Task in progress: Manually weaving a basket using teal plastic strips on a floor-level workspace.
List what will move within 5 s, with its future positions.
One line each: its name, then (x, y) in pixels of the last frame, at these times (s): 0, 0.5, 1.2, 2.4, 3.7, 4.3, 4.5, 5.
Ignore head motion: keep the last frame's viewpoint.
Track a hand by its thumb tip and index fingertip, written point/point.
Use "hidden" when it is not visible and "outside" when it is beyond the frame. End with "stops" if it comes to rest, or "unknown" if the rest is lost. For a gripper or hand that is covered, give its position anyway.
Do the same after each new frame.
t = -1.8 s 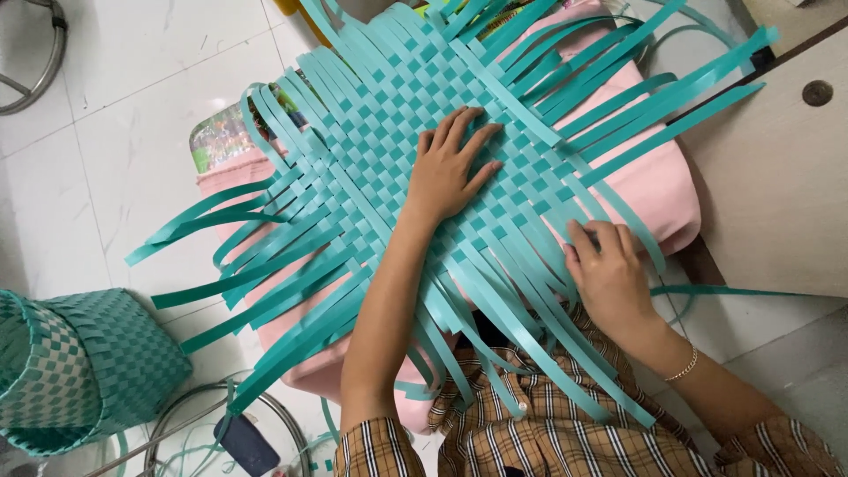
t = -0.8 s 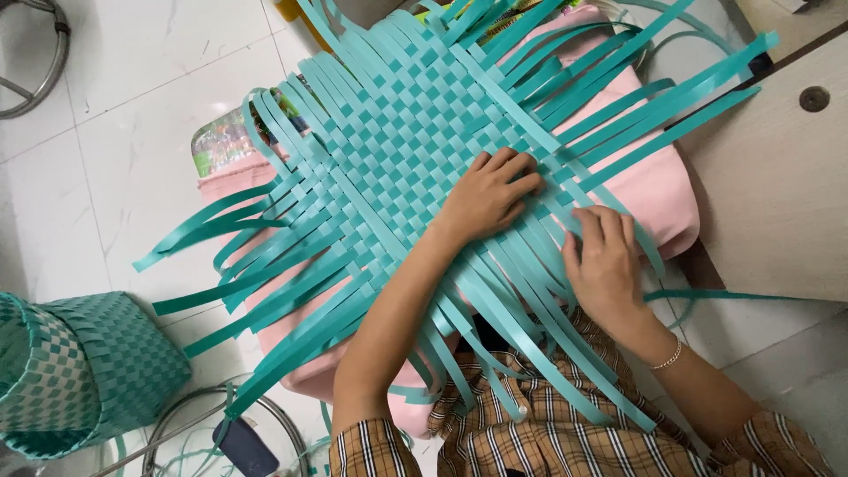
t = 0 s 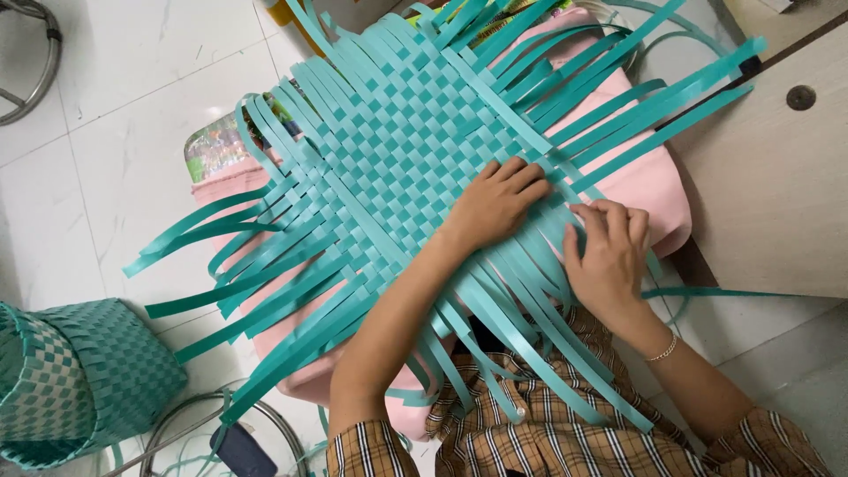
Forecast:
left hand: (520, 191)/(541, 191) (524, 188)/(550, 187) (548, 199)/(570, 154) (548, 168)/(544, 156) (449, 18)/(444, 15) (391, 252)/(407, 228) (373, 327)/(389, 295) (369, 326)/(382, 293)
right hand: (567, 223)/(572, 210) (568, 229)/(562, 215) (580, 209)/(590, 189) (553, 148)/(548, 118) (517, 142)/(512, 120) (548, 160)/(537, 152) (541, 233)/(523, 221) (524, 267)/(485, 251)

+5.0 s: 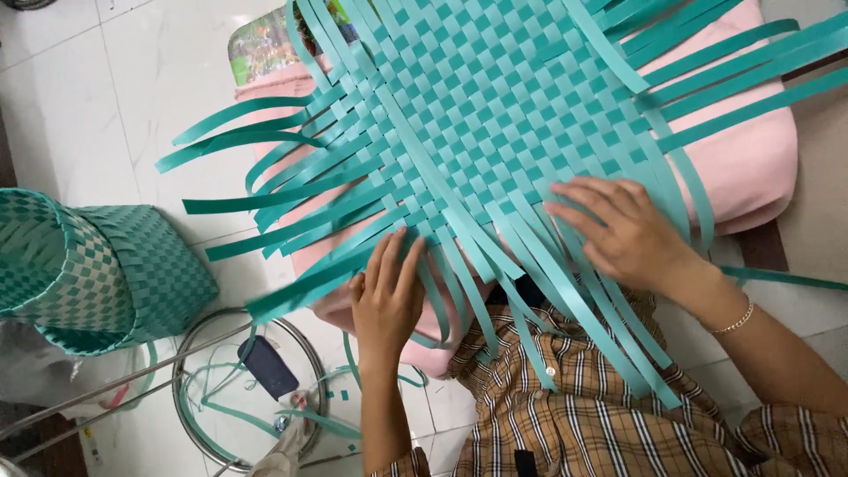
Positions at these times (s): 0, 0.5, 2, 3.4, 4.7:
left hand: (404, 272)/(424, 238) (397, 250)/(453, 229) (406, 210)/(425, 199) (414, 216)/(434, 205) (405, 292)/(406, 296)
right hand: (589, 227)/(548, 204) (594, 255)/(550, 217) (543, 221)/(518, 174) (519, 181)/(496, 178) (524, 165)/(507, 166)

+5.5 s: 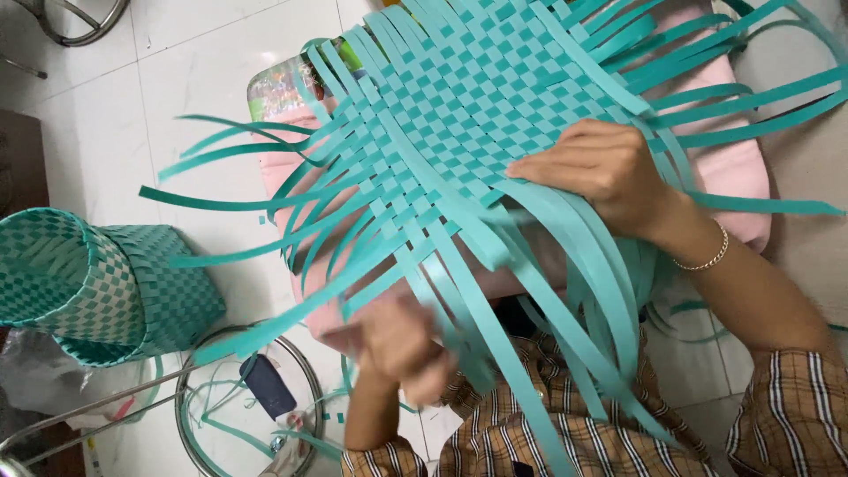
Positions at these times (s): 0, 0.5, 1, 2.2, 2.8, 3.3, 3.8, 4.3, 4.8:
left hand: (449, 345)/(455, 346) (417, 226)/(435, 215) (391, 212)/(409, 207) (485, 227)/(545, 189) (584, 224)/(637, 158) (593, 198)/(645, 139) (588, 201)/(648, 138) (571, 167)/(610, 139) (515, 232)/(550, 164)
right hand: (527, 182)/(513, 175) (531, 171)/(509, 176) (523, 220)/(512, 221) (516, 249)/(510, 244) (497, 261)/(506, 256) (499, 261)/(508, 263) (497, 264)/(507, 264) (500, 260)/(498, 256) (599, 200)/(580, 165)

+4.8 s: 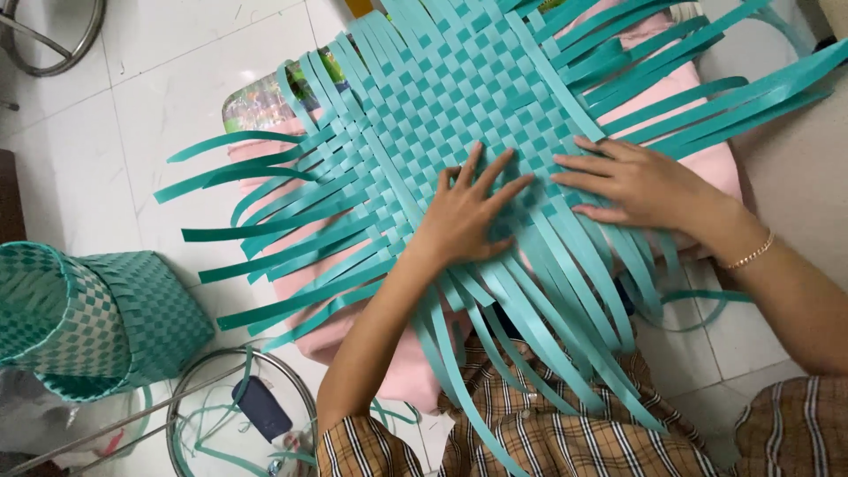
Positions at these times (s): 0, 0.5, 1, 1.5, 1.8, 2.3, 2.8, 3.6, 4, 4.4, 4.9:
left hand: (501, 240)/(530, 172) (500, 230)/(522, 170) (497, 226)/(515, 172) (458, 261)/(484, 214) (464, 257)/(483, 201) (457, 233)/(460, 217) (448, 241)/(456, 224) (459, 241)/(464, 222) (461, 231)/(468, 233) (461, 239)/(462, 232) (464, 252)/(461, 238)
right hand: (581, 206)/(559, 172) (570, 200)/(556, 176) (575, 197)/(558, 174) (583, 192)/(561, 170) (585, 195)/(559, 172) (581, 201)/(553, 182) (503, 235)/(473, 216) (491, 227)/(476, 223) (495, 231)/(477, 225) (491, 227)/(474, 229) (489, 226)/(479, 231)

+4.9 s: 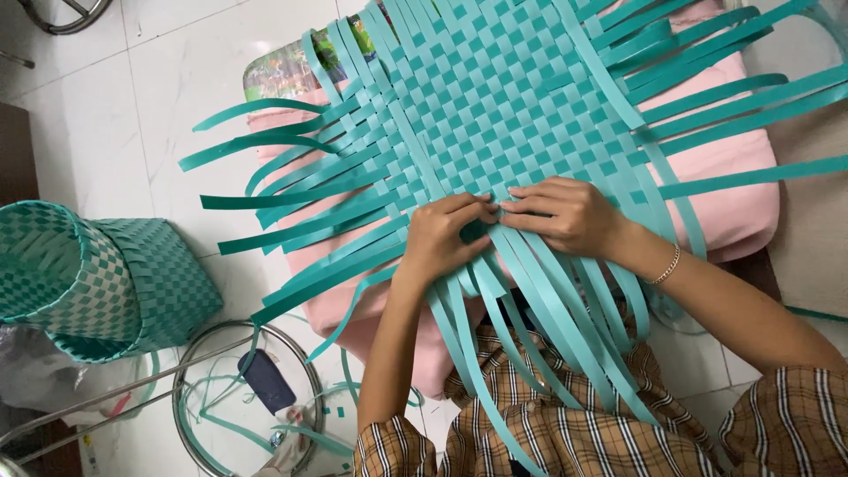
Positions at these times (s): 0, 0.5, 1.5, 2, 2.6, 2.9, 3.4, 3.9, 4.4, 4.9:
left hand: (490, 239)/(489, 224) (487, 238)/(486, 232) (477, 227)/(479, 223) (479, 223)/(477, 225) (496, 282)/(500, 285) (514, 270)/(512, 271) (495, 270)/(508, 275) (485, 202)/(481, 207) (495, 327)/(508, 308) (505, 263)/(512, 261)
right hand: (518, 214)/(506, 218) (512, 213)/(507, 216) (491, 221)/(499, 214) (490, 223)/(489, 220) (485, 225)/(487, 221) (486, 225)/(488, 221) (488, 225)/(490, 223) (508, 204)/(500, 222) (495, 217)/(486, 223) (490, 223)/(491, 221)

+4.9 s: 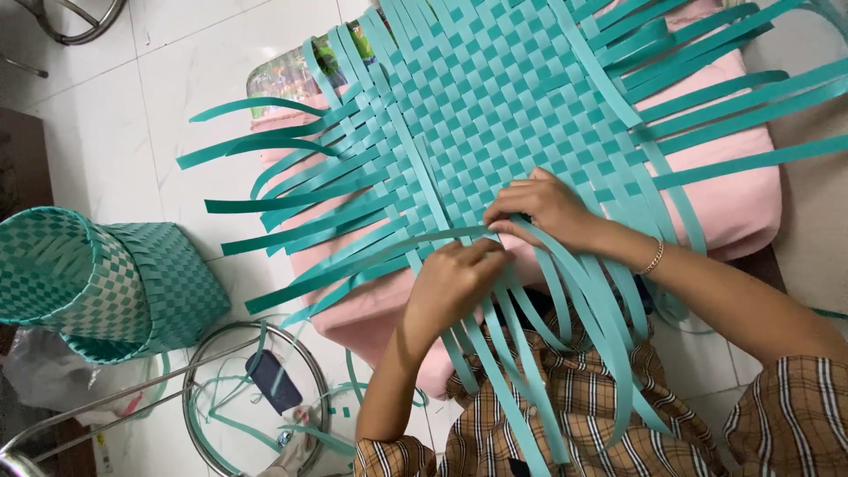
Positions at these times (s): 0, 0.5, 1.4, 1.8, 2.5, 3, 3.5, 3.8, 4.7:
left hand: (503, 265)/(510, 264) (494, 259)/(516, 261) (494, 210)/(499, 216) (481, 249)/(479, 248) (471, 254)/(482, 248) (488, 242)/(503, 242) (492, 230)/(479, 225) (481, 235)/(498, 220) (486, 288)/(497, 277)
right hand: (489, 225)/(489, 223) (490, 220)/(491, 219) (534, 208)/(506, 224) (492, 225)/(494, 234) (515, 218)/(491, 223) (498, 227)/(497, 228) (494, 238)/(497, 229) (503, 216)/(495, 228) (494, 220)/(486, 230)

